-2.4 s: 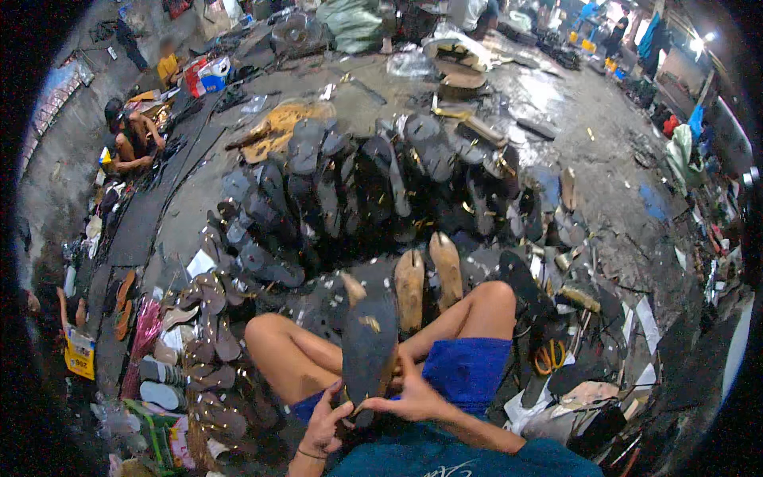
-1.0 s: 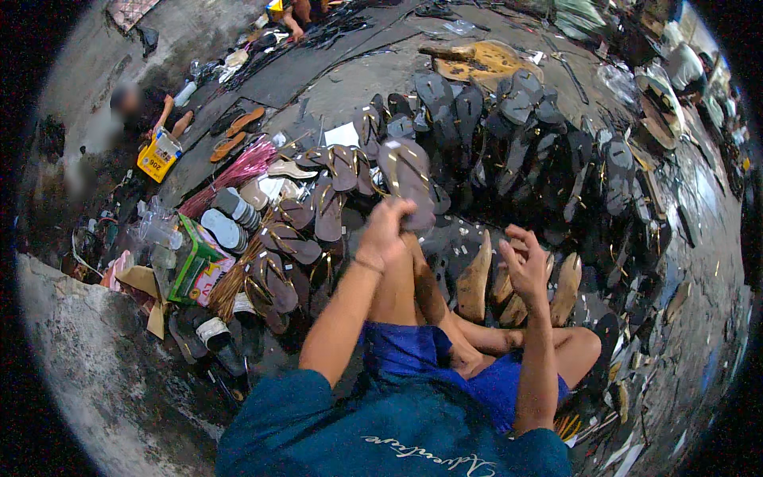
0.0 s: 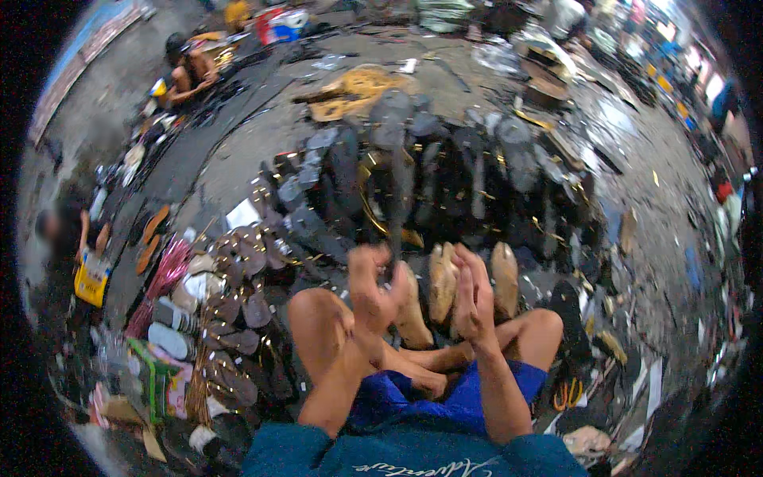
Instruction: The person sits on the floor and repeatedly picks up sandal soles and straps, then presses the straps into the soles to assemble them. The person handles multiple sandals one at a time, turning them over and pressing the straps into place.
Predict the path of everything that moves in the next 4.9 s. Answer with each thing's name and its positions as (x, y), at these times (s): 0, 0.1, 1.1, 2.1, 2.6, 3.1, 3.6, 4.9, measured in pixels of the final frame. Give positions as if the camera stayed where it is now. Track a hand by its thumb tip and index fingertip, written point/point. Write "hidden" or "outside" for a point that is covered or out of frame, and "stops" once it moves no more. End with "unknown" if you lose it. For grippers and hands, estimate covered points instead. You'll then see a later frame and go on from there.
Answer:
brown sandal with gold strap: (391, 203) (462, 255) (420, 433) (395, 370) (417, 345) (400, 386) (389, 437) (369, 378)
wooden shoe last: (466, 304) (466, 304) (466, 304) (466, 304) (466, 304) (466, 304) (466, 304) (381, 380)
left hand: (398, 265)/(389, 250) (430, 326)/(430, 306) (411, 445)/(421, 423) (395, 367)/(392, 350) (412, 361)/(387, 327) (396, 394)/(396, 360) (387, 454)/(390, 433) (339, 365)/(376, 350)
right hand: (459, 276)/(459, 262) (469, 263)/(469, 249) (444, 440)/(445, 414) (432, 382)/(439, 350) (442, 356)/(445, 339) (435, 424)/(452, 378) (420, 447)/(408, 425) (398, 417)/(415, 381)

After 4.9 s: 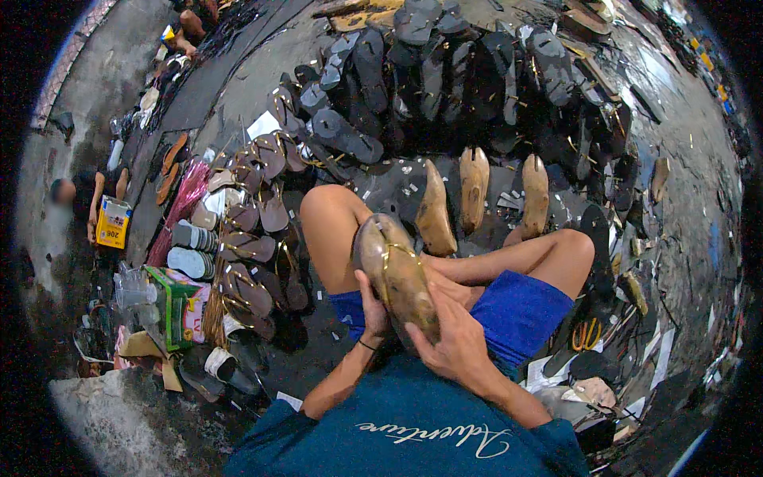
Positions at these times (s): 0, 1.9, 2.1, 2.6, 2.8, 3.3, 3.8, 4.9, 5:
brown sandal with gold strap: (387, 280) (467, 268) (487, 305) (486, 317) (546, 305) (445, 259) (429, 209) (397, 175) (339, 152)
wooden shoe last: (399, 280) (488, 288) (505, 331) (511, 342) (567, 357) (460, 286) (447, 212) (503, 196) (503, 196)
left hand: (356, 266)/(397, 252) (476, 367)/(455, 262) (458, 328)/(448, 325) (433, 368)/(431, 386) (446, 347)/(465, 323) (411, 305)/(411, 280) (392, 191)/(444, 190) (388, 185)/(378, 166) (343, 165)/(329, 154)
right hand: (415, 326)/(437, 285) (496, 343)/(459, 296) (525, 365)/(492, 304) (527, 393)/(494, 341) (516, 371)/(516, 313) (417, 310)/(436, 267) (455, 274)/(495, 224) (448, 155)/(457, 136) (445, 159)/(455, 139)

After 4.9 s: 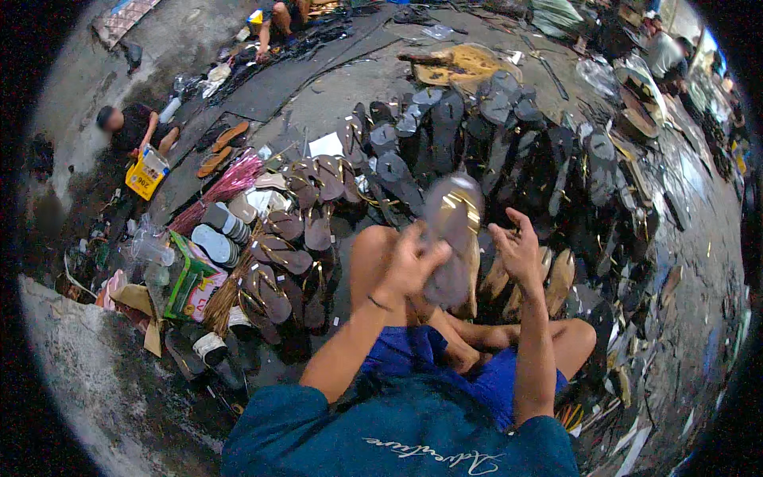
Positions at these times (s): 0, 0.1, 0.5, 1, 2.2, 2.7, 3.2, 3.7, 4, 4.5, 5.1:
brown sandal with gold strap: (451, 238) (407, 202) (310, 214) stops
brown sandal with gold strap: (384, 140) (384, 140) (384, 140) (368, 140) (467, 375) (453, 373) (457, 327) (430, 313) (410, 304) (459, 277) (459, 289)
wooden shoe last: (497, 274) (497, 274) (497, 274) (497, 274) (497, 274) (497, 274) (508, 265) (435, 318) (420, 306) (460, 276) (454, 297)
left hand: (442, 245)/(435, 225) (407, 215)/(395, 200) (369, 185)/(355, 175) (393, 132)/(392, 141) (445, 389)/(476, 359) (426, 378)/(437, 362) (460, 338)/(466, 319) (392, 285)/(442, 287) (383, 291)/(431, 291) (453, 299)/(449, 269) (422, 286)/(450, 280)
right hand: (496, 232)/(507, 217) (491, 235)/(504, 219) (487, 276)/(493, 268) (503, 318)/(506, 311) (473, 410)/(471, 370) (454, 392)/(457, 371) (508, 279)/(506, 274) (433, 368)/(459, 333) (416, 340)/(443, 315) (445, 330)/(478, 299) (440, 371)/(495, 321)

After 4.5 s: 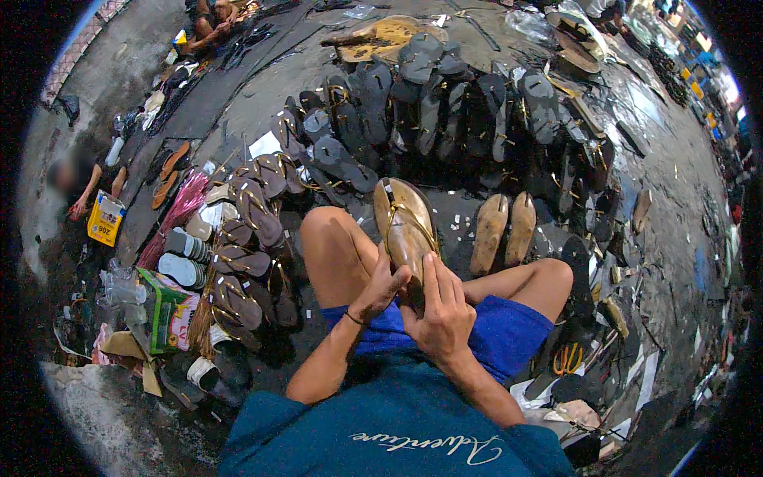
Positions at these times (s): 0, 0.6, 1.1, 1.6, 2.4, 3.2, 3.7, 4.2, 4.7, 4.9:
brown sandal with gold strap: (403, 238) (400, 251) (428, 322) (400, 276) (457, 342) (442, 286) (428, 285) (402, 215) (429, 255) (434, 248)
wooden shoe last: (408, 238) (404, 261) (410, 331) (398, 287) (483, 354) (457, 310) (445, 307) (442, 262) (459, 215) (459, 215)
left hand: (406, 264)/(399, 235) (371, 257)/(401, 246) (362, 376)/(405, 313) (393, 337)/(387, 271) (432, 363)/(427, 376) (409, 327)/(406, 290) (391, 325)/(395, 302) (374, 188)/(422, 189) (419, 223)/(448, 223) (427, 248)/(425, 231)
right hand: (406, 297)/(431, 257) (412, 339)/(454, 277) (446, 357)/(423, 348) (444, 338)/(445, 304) (498, 388)/(460, 354) (421, 325)/(441, 287) (412, 329)/(441, 286) (454, 307)/(475, 268) (459, 224)/(466, 200) (433, 208)/(438, 195)

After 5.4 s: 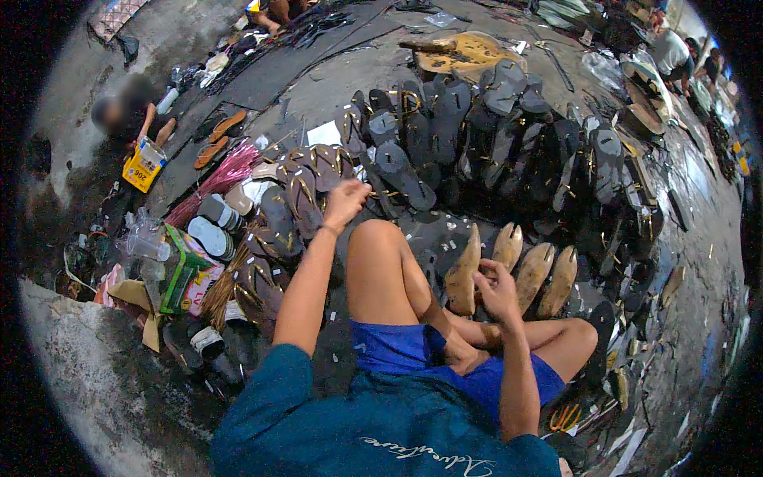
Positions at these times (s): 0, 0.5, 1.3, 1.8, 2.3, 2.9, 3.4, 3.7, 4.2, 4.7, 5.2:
brown sandal with gold strap: (405, 175) (374, 150) (440, 381) (434, 382) (436, 344) (414, 277) (410, 301) (456, 288) (439, 294) (452, 367) (440, 310)
wooden shoe last: (505, 250) (505, 250) (505, 250) (505, 250) (508, 259) (450, 354) (423, 304) (456, 287) (445, 303) (437, 374) (448, 319)
left hand: (367, 186)/(364, 188) (377, 194)/(380, 190) (430, 391)/(454, 360) (419, 380)/(433, 372) (441, 339)/(432, 303) (402, 276)/(436, 276) (386, 287)/(423, 284) (447, 316)/(446, 281) (427, 321)/(433, 287) (363, 430)/(431, 356) (448, 382)/(429, 298)
right hand: (476, 274)/(482, 263) (483, 274)/(489, 264) (460, 403)/(464, 371) (462, 409)/(454, 374) (483, 280)/(506, 262) (456, 391)/(469, 359) (419, 342)/(448, 312) (442, 349)/(478, 312) (438, 376)/(486, 332) (461, 404)/(435, 395) (456, 397)/(473, 353)

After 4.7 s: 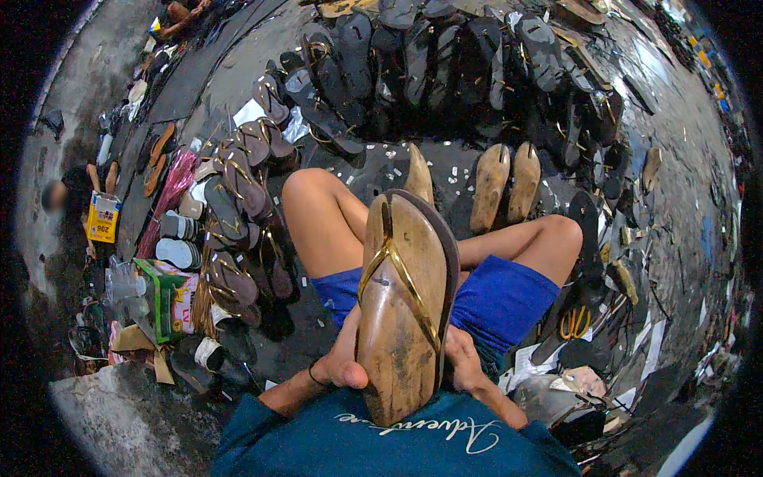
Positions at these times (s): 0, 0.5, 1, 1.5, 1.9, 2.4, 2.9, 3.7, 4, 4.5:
brown sandal with gold strap: (421, 296) (385, 237) (461, 271) (461, 307) (475, 250) (424, 221) (355, 158) (255, 168) (219, 187) (219, 187)
brown sandal with gold strap: (310, 100) (310, 100) (310, 100) (310, 100) (310, 100) (310, 100) (310, 100) (310, 100) (310, 100) (322, 111)
wooden shoe last: (402, 308) (393, 244) (475, 293) (484, 328) (491, 282) (449, 249) (447, 219) (452, 161) stops
left hand: (335, 387)/(393, 289) (404, 313)/(372, 227) (432, 292)/(420, 277) (409, 352)/(409, 368) (420, 302)/(421, 261) (390, 270)/(388, 237) (313, 126)/(378, 117) (272, 182)/(264, 173) (285, 144)/(277, 146) (318, 121)/(319, 128)
right hand: (444, 335)/(417, 331) (432, 328)/(439, 275) (492, 333)/(458, 274) (509, 376)/(470, 323) (470, 310)/(476, 253) (432, 285)/(457, 233) (458, 248)/(468, 215) (405, 167)/(413, 145) (422, 192)/(427, 179) (445, 208)/(450, 195)

